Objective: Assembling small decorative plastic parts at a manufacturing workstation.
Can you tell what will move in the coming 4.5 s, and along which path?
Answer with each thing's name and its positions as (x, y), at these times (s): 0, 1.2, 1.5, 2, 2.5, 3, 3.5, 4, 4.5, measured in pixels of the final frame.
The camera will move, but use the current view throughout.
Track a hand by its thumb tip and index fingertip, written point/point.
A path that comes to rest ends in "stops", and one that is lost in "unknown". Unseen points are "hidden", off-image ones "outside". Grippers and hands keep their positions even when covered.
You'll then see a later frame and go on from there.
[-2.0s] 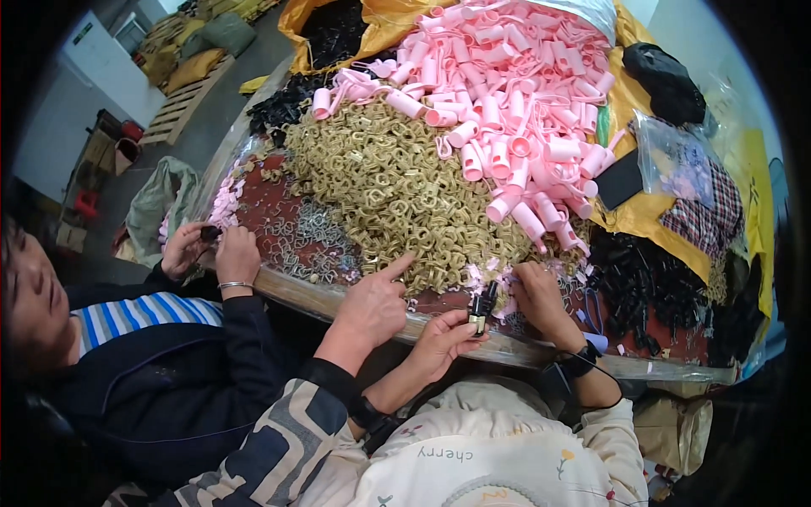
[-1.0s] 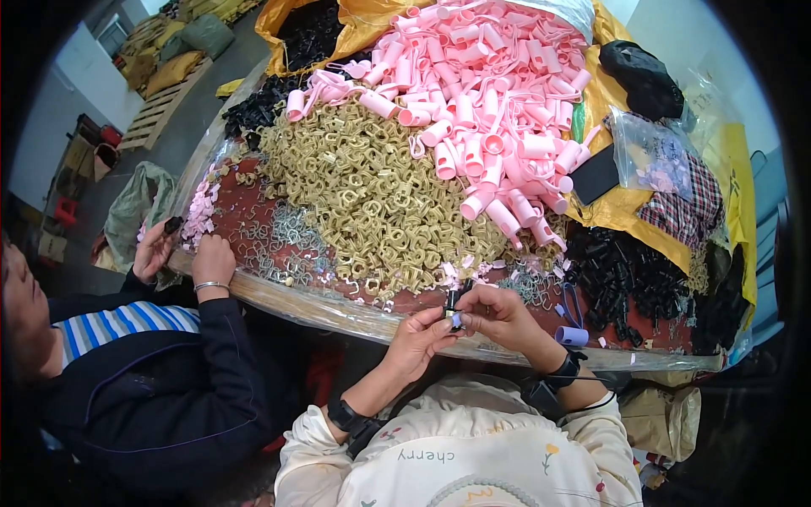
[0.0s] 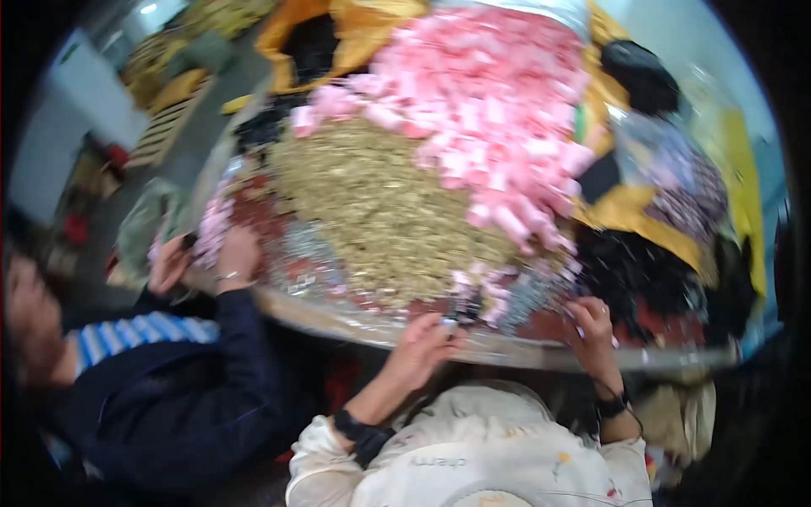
black plastic core with tan ring: (449, 324) (486, 337) (503, 350) (492, 360) (493, 355) (506, 349) hidden hidden hidden
purple tube housing with strap: hidden (587, 320) (566, 341) (517, 357) (520, 356) (516, 347) (519, 358) (509, 348) (483, 362)
small purple button: (447, 326) (473, 339) (491, 350) hidden hidden hidden hidden hidden hidden
left hand: (443, 328)/(452, 319) (474, 344)/(483, 328) (490, 351)/(498, 336) (490, 362)/(495, 350) (492, 357)/(497, 345) (494, 348)/(499, 336) (494, 341)/(490, 311) (487, 352)/(487, 305) (485, 336)/(491, 305)
right hand: (569, 324)/(571, 310) (581, 315)/(600, 320) (571, 339)/(568, 334) (527, 354)/(522, 347) (533, 356)/(531, 344) (528, 336)/(518, 336) (520, 382)/(490, 338) (498, 364)/(486, 328) (473, 363)/(465, 334)

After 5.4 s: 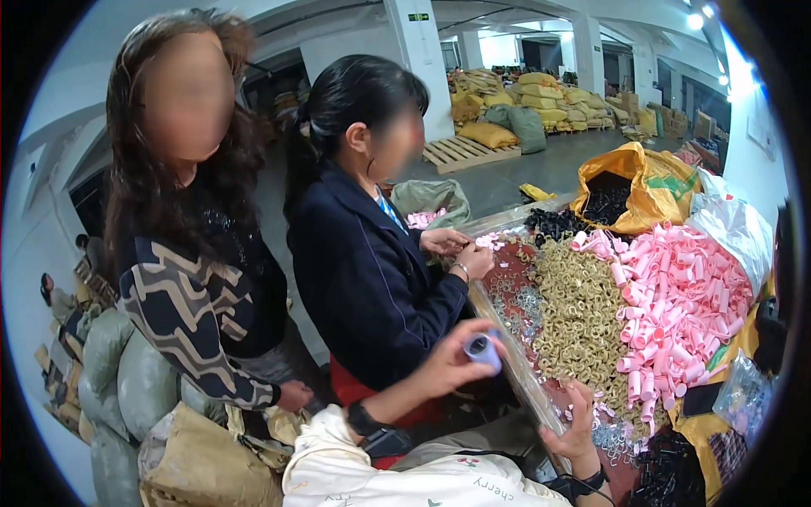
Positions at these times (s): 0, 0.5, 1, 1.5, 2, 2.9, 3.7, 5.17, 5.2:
black plastic core with tan ring: (478, 345) (336, 319) hidden hidden hidden hidden hidden hidden hidden
purple tube housing with strap: (483, 351) (336, 324) (317, 317) (264, 259) stops
left hand: (492, 370)/(496, 326) (359, 331)/(345, 304) (324, 349)/(325, 343) (409, 334)/(393, 312) (561, 352)/(567, 318) (569, 404)/(577, 392) (569, 413)/(578, 419) (560, 407)/(568, 413) (560, 407)/(568, 413)
right hand: (542, 427)/(569, 387) (538, 426)/(549, 397) (534, 429)/(538, 414) (541, 432)/(544, 421) (563, 446)/(569, 435) (574, 427)/(592, 405) (578, 430)/(592, 412) (574, 418)/(578, 412) (573, 419)/(578, 413)

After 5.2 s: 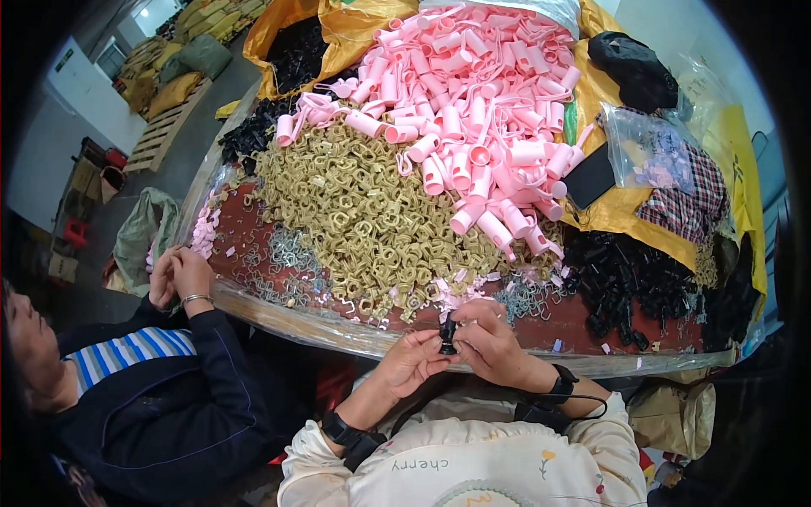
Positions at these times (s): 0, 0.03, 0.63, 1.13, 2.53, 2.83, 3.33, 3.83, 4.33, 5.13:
black plastic core: (447, 335) (447, 334) (431, 322) (437, 321) (458, 329) (467, 332) (470, 334) (420, 325) (276, 300) (340, 277)
tan plastic ring: hidden hidden hidden hidden (461, 338) (473, 336) (477, 336) (425, 332) (284, 306) hidden
purple tube housing: hidden hidden hidden hidden (313, 289) (313, 289) (313, 289) (313, 289) (310, 295) (370, 303)
left hand: (433, 341)/(448, 333) (433, 341)/(449, 333) (419, 331)/(430, 325) (427, 328)/(438, 324) (451, 333)/(461, 326) (464, 336)/(477, 328) (467, 334)/(481, 331) (420, 335)/(431, 327) (280, 310)/(282, 300) (348, 285)/(345, 275)
right hand: (461, 341)/(461, 338) (461, 342)/(461, 339) (501, 323)/(496, 305) (493, 285)/(499, 278) (469, 336)/(465, 329) (477, 333)/(475, 325) (483, 334)/(483, 327) (444, 323)/(443, 306) (327, 289)/(305, 275) (387, 312)/(386, 290)

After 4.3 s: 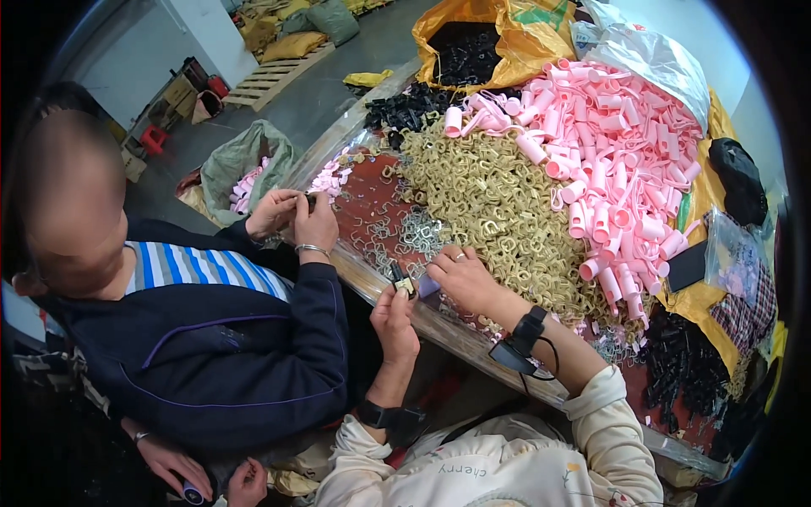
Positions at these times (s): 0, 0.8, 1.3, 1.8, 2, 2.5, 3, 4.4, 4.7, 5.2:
black plastic core: (400, 279) (470, 279) (470, 277) (488, 279) (494, 281) (503, 279) (507, 281) (539, 322) (550, 355) (553, 350)
tan plastic ring: (404, 286) hidden hidden hidden hidden hidden hidden (535, 326) (539, 330) (546, 336)
purple tube housing: (428, 285) (495, 312) (496, 321) (512, 321) (515, 323) (521, 319) (522, 319) (579, 335) (581, 358) (562, 380)
left hand: (398, 290)/(403, 280) (474, 289)/(472, 279) (482, 288)/(470, 268) (494, 289)/(480, 273) (502, 293)/(490, 278) (511, 289)/(495, 272) (513, 292)/(499, 275) (534, 336)/(531, 314) (534, 368)/(547, 347) (554, 393)/(566, 354)
right hand: (446, 285)/(431, 265) (506, 326)/(513, 306) (508, 338)/(511, 327) (524, 342)/(527, 327) (523, 338)/(523, 326) (525, 333)/(530, 316) (523, 321)/(538, 314) (594, 321)/(602, 320) (599, 349)/(603, 346) (581, 375)/(582, 370)

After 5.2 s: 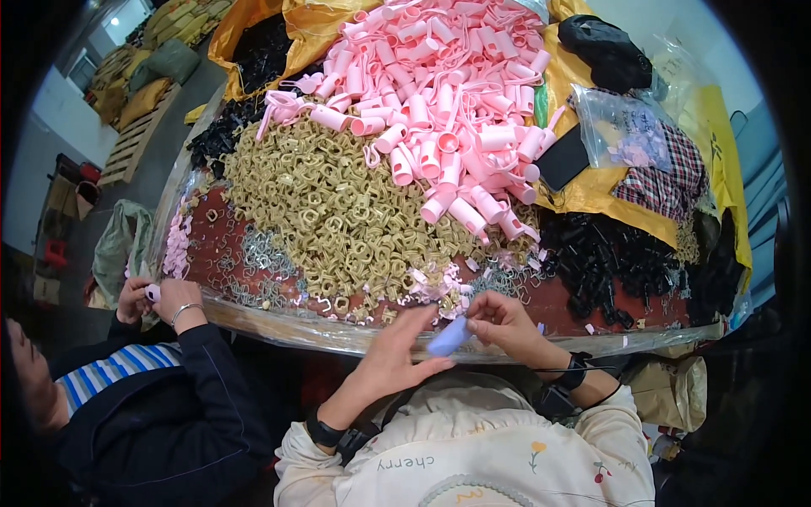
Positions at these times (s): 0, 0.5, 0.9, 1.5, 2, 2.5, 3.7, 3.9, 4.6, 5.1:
purple tube housing: (450, 337) (465, 346) (455, 336) (480, 343) (478, 316) hidden (377, 310) (355, 303) outside hidden
black plastic core with tan ring: hidden (479, 338) (470, 329) (493, 337) (518, 295) (525, 308) (515, 320) (504, 327) (506, 317) (490, 311)
left hand: (445, 355)/(441, 310) (474, 363)/(485, 321) (468, 348)/(473, 305) (491, 357)/(499, 328) (489, 326)/(489, 303) (480, 329)/(491, 299) (388, 321)/(389, 268) (356, 315)/(356, 272) unknown
right hand: (469, 325)/(471, 318) (494, 346)/(492, 334) (508, 353)/(492, 337) (505, 366)/(509, 351) (526, 295)/(533, 290) (532, 305)/(536, 299) (523, 316)/(526, 310) (515, 319)/(518, 313) (516, 308)/(521, 303) (506, 312)/(508, 308)

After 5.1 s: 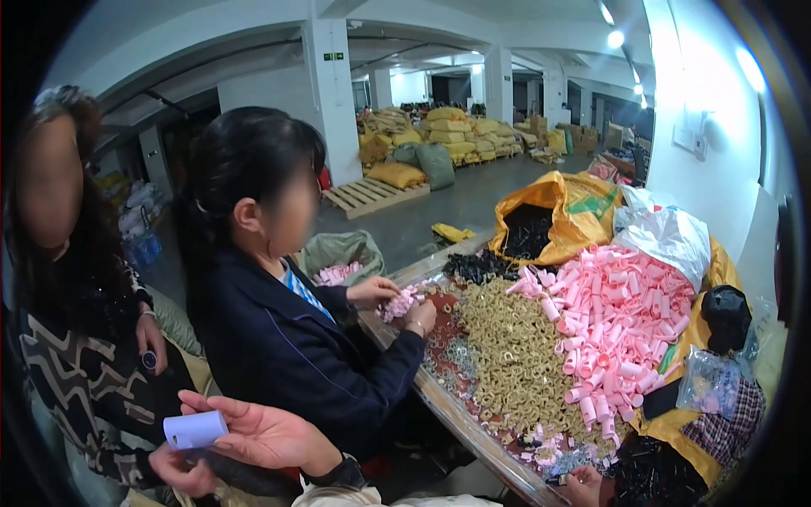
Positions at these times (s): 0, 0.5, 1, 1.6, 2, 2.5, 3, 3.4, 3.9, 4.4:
purple tube housing: (195, 430) (166, 419) hidden hidden hidden hidden hidden hidden hidden hidden
black plastic core with tan ring: (558, 480) (552, 476) (545, 470) (513, 450) (525, 456) (533, 460) (536, 465) (537, 468) (537, 469) (541, 461)
left hand: (214, 444)/(181, 418) (280, 388)/(269, 354) (542, 472)/(552, 458) (511, 452)/(517, 447) (520, 457)/(527, 454) (530, 462)/(539, 453) (530, 462)/(537, 459) (533, 465)/(540, 464) (535, 466)/(543, 463) (538, 464)/(545, 451)
right hand: (567, 486)/(570, 484) (563, 486)/(565, 486) (554, 470)/(559, 468) (560, 479)/(566, 468) (552, 479)/(556, 472) (568, 463)/(563, 467) (552, 472)/(549, 466) (543, 472)/(544, 464) (544, 474)/(550, 470) (553, 473)/(554, 473)

